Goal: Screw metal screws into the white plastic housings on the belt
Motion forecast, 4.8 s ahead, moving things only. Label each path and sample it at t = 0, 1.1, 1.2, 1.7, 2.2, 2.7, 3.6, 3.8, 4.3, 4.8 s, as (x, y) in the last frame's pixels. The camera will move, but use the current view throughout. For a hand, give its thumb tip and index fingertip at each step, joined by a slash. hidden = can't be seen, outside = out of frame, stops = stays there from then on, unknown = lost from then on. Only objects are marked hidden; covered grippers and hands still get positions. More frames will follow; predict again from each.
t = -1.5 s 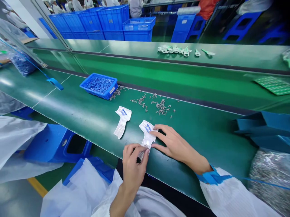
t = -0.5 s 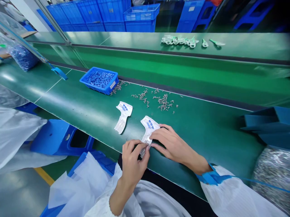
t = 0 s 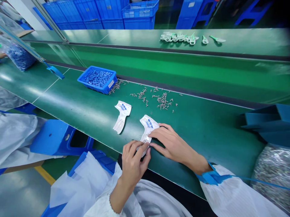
white plastic housing with blue print: (148, 130) (162, 143) (165, 144) hidden (227, 62) hidden hidden hidden hidden hidden
white plastic housing with blue print: (122, 116) (122, 116) (122, 116) (122, 116) (123, 118) (169, 139) (169, 139) (169, 140) (168, 141) (170, 139)
left hand: (147, 149)/(149, 144) (151, 145)/(150, 136) (154, 146)/(153, 134) (147, 143)/(147, 130) (124, 127)/(126, 123) (159, 139)/(164, 135) (177, 156)/(168, 131) stops
right hand: (151, 143)/(147, 138) (175, 118)/(171, 116) (166, 127)/(163, 124) (161, 129)/(160, 119) (197, 90)/(198, 84) (174, 116)/(169, 113) (176, 143)/(170, 141) (174, 142)/(169, 142) (173, 142)/(167, 141) (172, 125)/(167, 125)

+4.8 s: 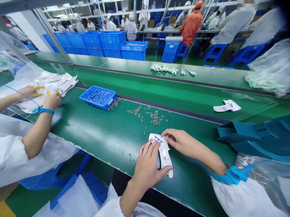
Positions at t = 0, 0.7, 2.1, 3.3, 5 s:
white plastic housing with blue print: (164, 152) (163, 152) (162, 152) (180, 99) (249, 113)
left hand: (172, 169)/(162, 143) (172, 168)/(163, 144) (172, 169)/(162, 144) (152, 152)/(151, 141) (164, 131)/(163, 120)
right hand: (164, 139)/(160, 138) (167, 137)/(166, 140) (168, 156)/(169, 156) (177, 96)/(178, 95) outside

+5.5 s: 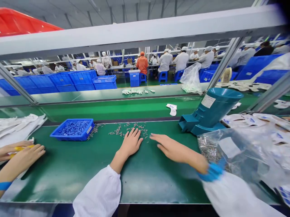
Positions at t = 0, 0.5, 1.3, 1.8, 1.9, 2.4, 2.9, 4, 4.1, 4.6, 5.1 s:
left hand: (142, 138)/(142, 131) (142, 131)/(142, 128) (140, 131)/(142, 130) (145, 131)/(146, 131) (145, 131)/(146, 131) (147, 129)/(148, 128) (147, 128)/(148, 129) (146, 126)/(145, 133) (145, 125)/(146, 133) (147, 128)/(148, 129) (148, 130)/(148, 128)
right hand: (162, 144)/(152, 138) (154, 134)/(145, 131) (151, 130)/(145, 128) (147, 131)/(146, 130) (147, 130)/(146, 130) (149, 129)/(147, 129) (149, 129)/(148, 129) (150, 128)/(144, 125) (150, 128)/(144, 124) (151, 128)/(148, 122) (150, 128)/(148, 122)

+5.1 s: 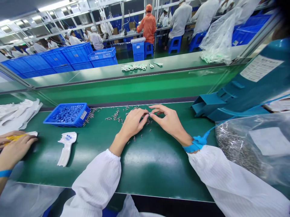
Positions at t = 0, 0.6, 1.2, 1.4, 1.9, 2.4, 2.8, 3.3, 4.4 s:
white plastic housing with blue print: (67, 148) (67, 148) (67, 148) (67, 148) (71, 147) (172, 160) (179, 169) (177, 165) (172, 164)
left hand: (148, 116)/(149, 114) (145, 111)/(147, 119) (142, 116)/(142, 115) (114, 123)/(114, 120) (75, 153)/(73, 150) (176, 179)/(173, 168) (181, 190)/(173, 162) (188, 189)/(176, 157) (155, 163)/(152, 151)
right hand: (152, 114)/(149, 107) (150, 116)/(140, 112) (155, 114)/(149, 110) (154, 115)/(150, 115) (153, 117)/(149, 115) (182, 146)/(180, 142) (191, 172)/(188, 172) (180, 166)/(181, 170) (179, 164)/(180, 166)

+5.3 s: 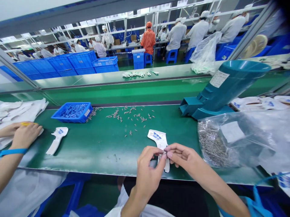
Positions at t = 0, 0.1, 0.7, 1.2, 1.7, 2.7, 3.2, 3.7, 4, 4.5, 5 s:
white plastic housing with blue print: (161, 146) (161, 146) (161, 147) (161, 146) (160, 145) (154, 140) (148, 105) (149, 94) (180, 94) stops
white plastic housing with blue print: (58, 139) (58, 139) (58, 139) (58, 139) (58, 139) (58, 139) (58, 139) (58, 139) (54, 132) (84, 133) (105, 133)
white plastic housing with blue print: (63, 142) (63, 142) (63, 142) (63, 142) (63, 142) (63, 142) (63, 142) (63, 142) (67, 137) (99, 139) (124, 140)
left hand: (163, 156)/(165, 155) (164, 157)/(166, 156) (163, 159)/(166, 160) (170, 166)/(163, 146) (171, 165)/(163, 146) (167, 161)/(160, 143) (158, 158)/(152, 140) (85, 146)/(80, 139) (68, 139)/(59, 137) (99, 142)/(92, 138) (133, 154)/(129, 141)
right hand: (166, 152)/(163, 154) (166, 153)/(163, 153) (165, 153)/(167, 158) (165, 152)/(166, 157) (166, 152)/(168, 157) (160, 150)/(159, 150) (154, 109)/(152, 110) (150, 100)/(151, 99) (150, 125)/(149, 117) (155, 121)/(152, 119) (157, 119)/(154, 120)

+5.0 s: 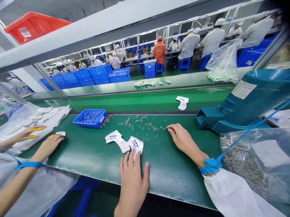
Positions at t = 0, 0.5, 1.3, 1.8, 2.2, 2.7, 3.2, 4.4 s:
white plastic housing with blue print: (135, 149) (165, 165) (164, 161) stops
left hand: (144, 165)/(141, 150) (165, 167)/(163, 155) (164, 127)/(165, 126) (148, 128)/(152, 128) (160, 135)/(160, 135) (160, 130)/(161, 132) (163, 131)/(163, 129) (163, 131)/(164, 128)
right hand: (170, 129)/(167, 130) (166, 133)/(163, 132) (163, 129)/(161, 126) (163, 135)/(160, 135) (164, 134)/(160, 133) (163, 132)/(163, 133) (165, 130)/(165, 131) (165, 129)/(165, 130)

